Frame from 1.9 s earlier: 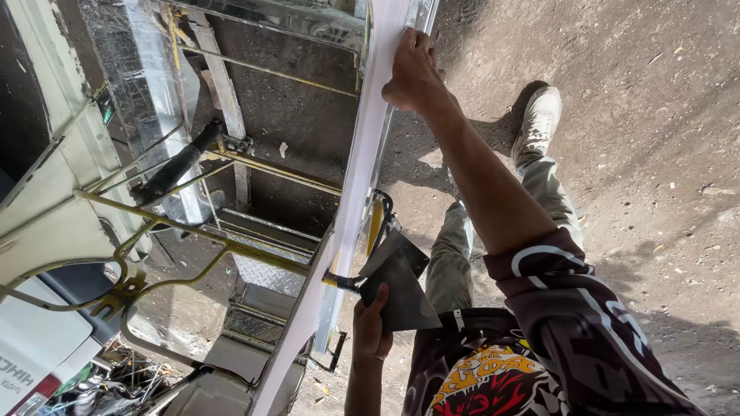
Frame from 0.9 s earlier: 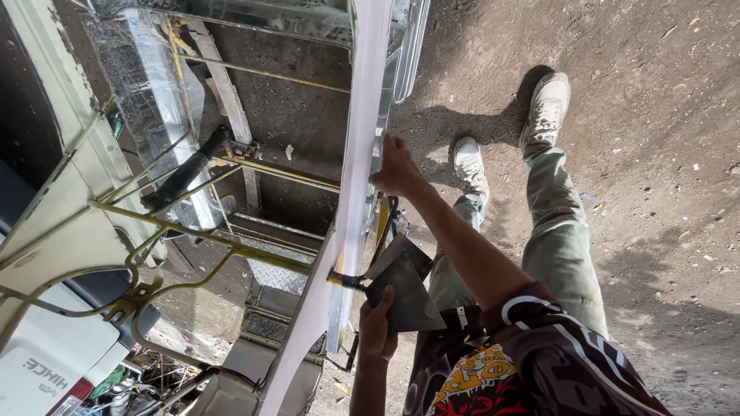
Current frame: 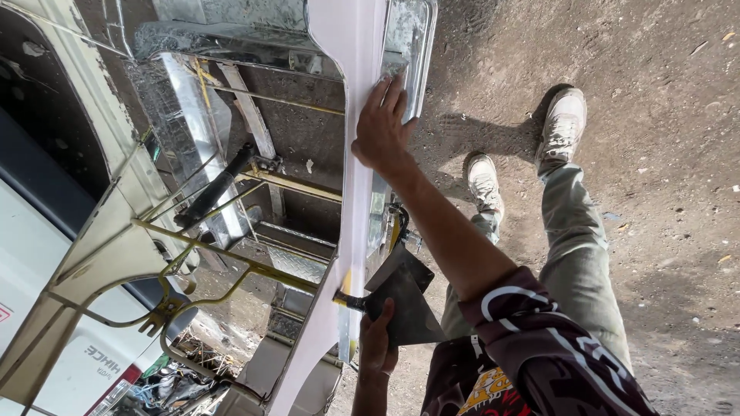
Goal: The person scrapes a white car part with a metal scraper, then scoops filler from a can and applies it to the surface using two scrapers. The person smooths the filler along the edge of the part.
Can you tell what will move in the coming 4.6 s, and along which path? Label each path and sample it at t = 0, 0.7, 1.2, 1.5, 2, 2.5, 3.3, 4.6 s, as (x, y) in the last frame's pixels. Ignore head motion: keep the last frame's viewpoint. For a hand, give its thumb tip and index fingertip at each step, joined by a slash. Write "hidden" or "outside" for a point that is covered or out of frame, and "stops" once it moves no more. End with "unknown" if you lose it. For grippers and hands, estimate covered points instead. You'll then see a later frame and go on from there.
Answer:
large metal scraper: (405, 310) (405, 311) (404, 313) (404, 313) (412, 310) (412, 313) (416, 312) (416, 323)
small metal scraper: (402, 265) (402, 268) (401, 270) (400, 270) (411, 268) (410, 270) (414, 269) (415, 281)
left hand: (389, 302)/(393, 295) (389, 304)/(396, 296) (387, 307)/(395, 301) (387, 306)/(395, 301) (397, 304)/(403, 296) (396, 307)/(404, 298) (400, 305)/(407, 298) (400, 317)/(407, 309)
right hand: (357, 145)/(387, 81) (378, 140)/(396, 70) (370, 121)/(389, 57) (359, 167)/(384, 117) (393, 111)/(410, 24) (373, 147)/(389, 87) (382, 134)/(386, 72) (370, 158)/(391, 99)

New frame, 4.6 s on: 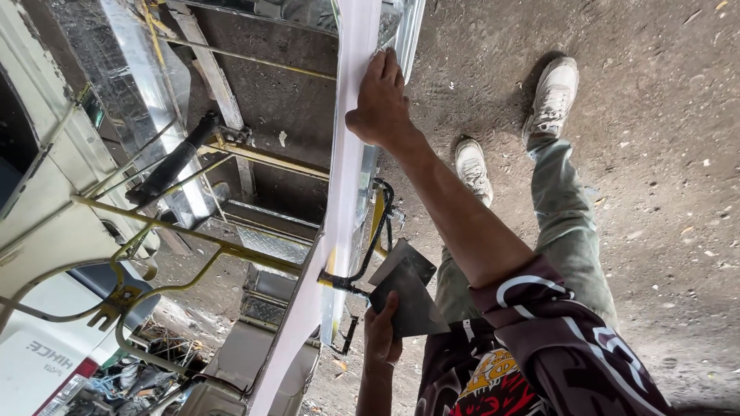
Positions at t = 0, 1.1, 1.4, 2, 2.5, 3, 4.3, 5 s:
large metal scraper: (408, 303) (389, 315) (389, 318) (394, 316) (422, 314) (445, 323) outside outside
small metal scraper: (406, 259) (390, 276) (391, 278) (394, 278) (414, 272) (431, 277) outside outside
left hand: (391, 296)/(398, 288) (375, 308)/(382, 302) (376, 310)/(384, 304) (380, 310)/(389, 304) (405, 310)/(413, 302) (424, 317)/(434, 310) outside outside
right hand: (360, 120)/(385, 50) (359, 198)/(382, 145) (343, 198)/(362, 143) (362, 213)/(383, 171) (374, 76)/outside (344, 151)/(386, 85) outside outside

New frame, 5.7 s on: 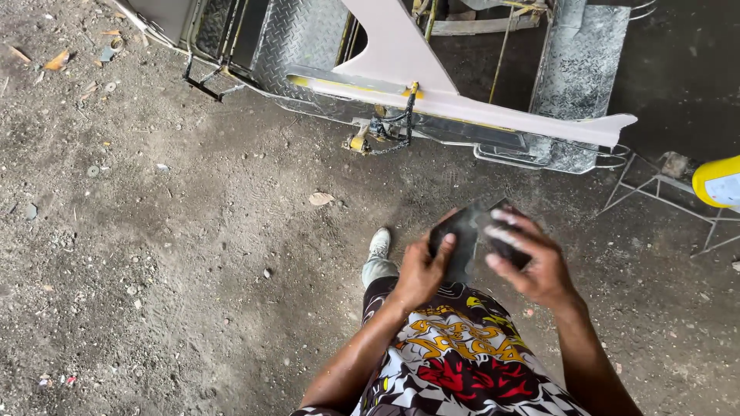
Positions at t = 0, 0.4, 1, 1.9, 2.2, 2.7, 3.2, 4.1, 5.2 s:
large metal scraper: (456, 244) (438, 222) (383, 220) (289, 173) (278, 120) (276, 89) (259, 99) (246, 111) (246, 109)
small metal scraper: (506, 236) (470, 259) (420, 268) (319, 135) (296, 82) (309, 74) (288, 95) (275, 110) (274, 108)
left hand: (454, 236)/(456, 216) (438, 225)/(433, 203) (374, 218)/(384, 216) (278, 157)/(290, 164) (269, 102)/(281, 110) (280, 70)/(290, 83) (269, 90)/(264, 96) (256, 101)/(256, 108) (255, 99)/(252, 106)
right hand: (502, 258)/(502, 227) (458, 284)/(455, 255) (420, 304)/(410, 284) (359, 150)/(358, 141) (299, 144)/(302, 119) (272, 116)/(279, 89) (351, 118)/(380, 115) (384, 116)/(391, 102) (375, 130)/(380, 116)

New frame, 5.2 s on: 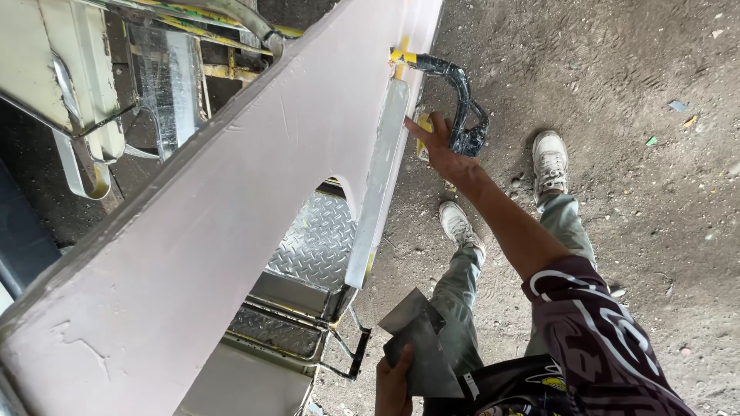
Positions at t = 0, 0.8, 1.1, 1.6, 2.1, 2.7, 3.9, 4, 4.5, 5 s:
large metal scraper: (423, 361) (425, 361) (429, 361) (426, 362) (425, 362) (438, 362) (538, 409) outside outside hidden
small metal scraper: (413, 312) (417, 312) (420, 312) (418, 312) (416, 312) (430, 311) (498, 370) outside outside hidden
left hand: (407, 346)/(414, 346) (411, 347)/(417, 346) (415, 347)/(421, 347) (411, 347)/(417, 345) (409, 348)/(414, 346) (423, 347)/(430, 345) outside/(502, 393) outside outside unknown
right hand: (439, 145)/(414, 137) (428, 131)/(412, 108) (437, 151)/(417, 145) (435, 123)/(418, 103) (436, 114)/(418, 85) (430, 167)/(402, 133) outside/(616, 407) outside outside unknown

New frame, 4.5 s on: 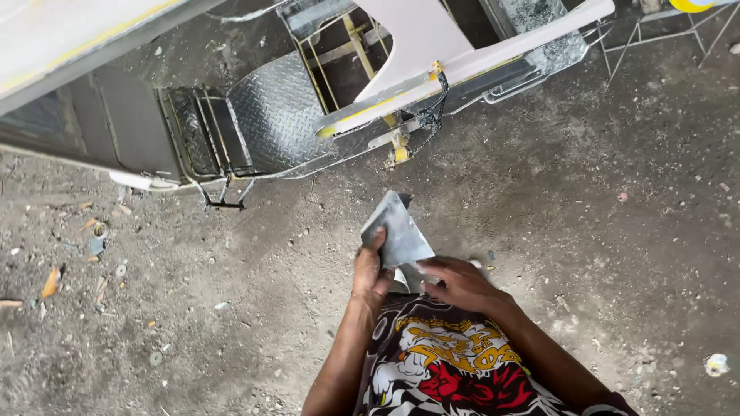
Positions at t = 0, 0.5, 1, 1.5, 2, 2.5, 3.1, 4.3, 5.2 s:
large metal scraper: (397, 235) (543, 292) (485, 245) (530, 240) (509, 278) (568, 223) (501, 280) (499, 233) (491, 279)
small metal scraper: (399, 202) (545, 234) (580, 248) (545, 256) (555, 238) (558, 272) (534, 249) (522, 280) (533, 260)
left hand: (382, 232)/(388, 228) (530, 276)/(530, 274) (483, 254)/(481, 242) (525, 255)/(520, 216) (494, 243)/(498, 244) (566, 259)/(546, 204) (502, 244)/(509, 232) (442, 236)/(489, 198) (470, 246)/(497, 245)
right hand: (423, 288)/(418, 261) (588, 244)/(547, 241) (612, 269)/(594, 242) (532, 280)/(535, 261) (540, 277)/(542, 256) (553, 282)/(544, 254) (537, 295)/(525, 277) (540, 307)/(519, 288) (549, 270)/(525, 281)

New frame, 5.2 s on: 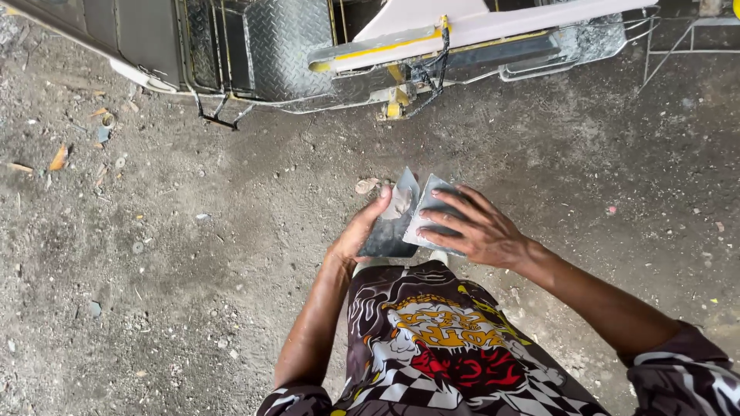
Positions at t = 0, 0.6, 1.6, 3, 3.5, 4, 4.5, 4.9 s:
large metal scraper: (392, 222) (370, 209) (314, 109) (317, 112) (332, 123) (309, 107) (327, 132) (342, 166)
small metal scraper: (437, 215) (414, 191) (339, 121) (341, 130) (361, 138) (364, 174) (348, 165) (358, 154)
left hand: (378, 186)/(411, 194) (370, 182)/(394, 190) (295, 115)/(326, 81) (263, 107)/(323, 76) (298, 123)/(337, 99) (318, 112)/(297, 71) (308, 113)/(340, 106) (324, 138)/(353, 138)
right hand: (451, 229)/(420, 231) (425, 203)/(401, 201) (347, 145)/(339, 106) (350, 167)/(332, 129) (363, 148)/(358, 116) (351, 179)/(356, 153) (353, 180)/(340, 151) (349, 171)/(344, 150)

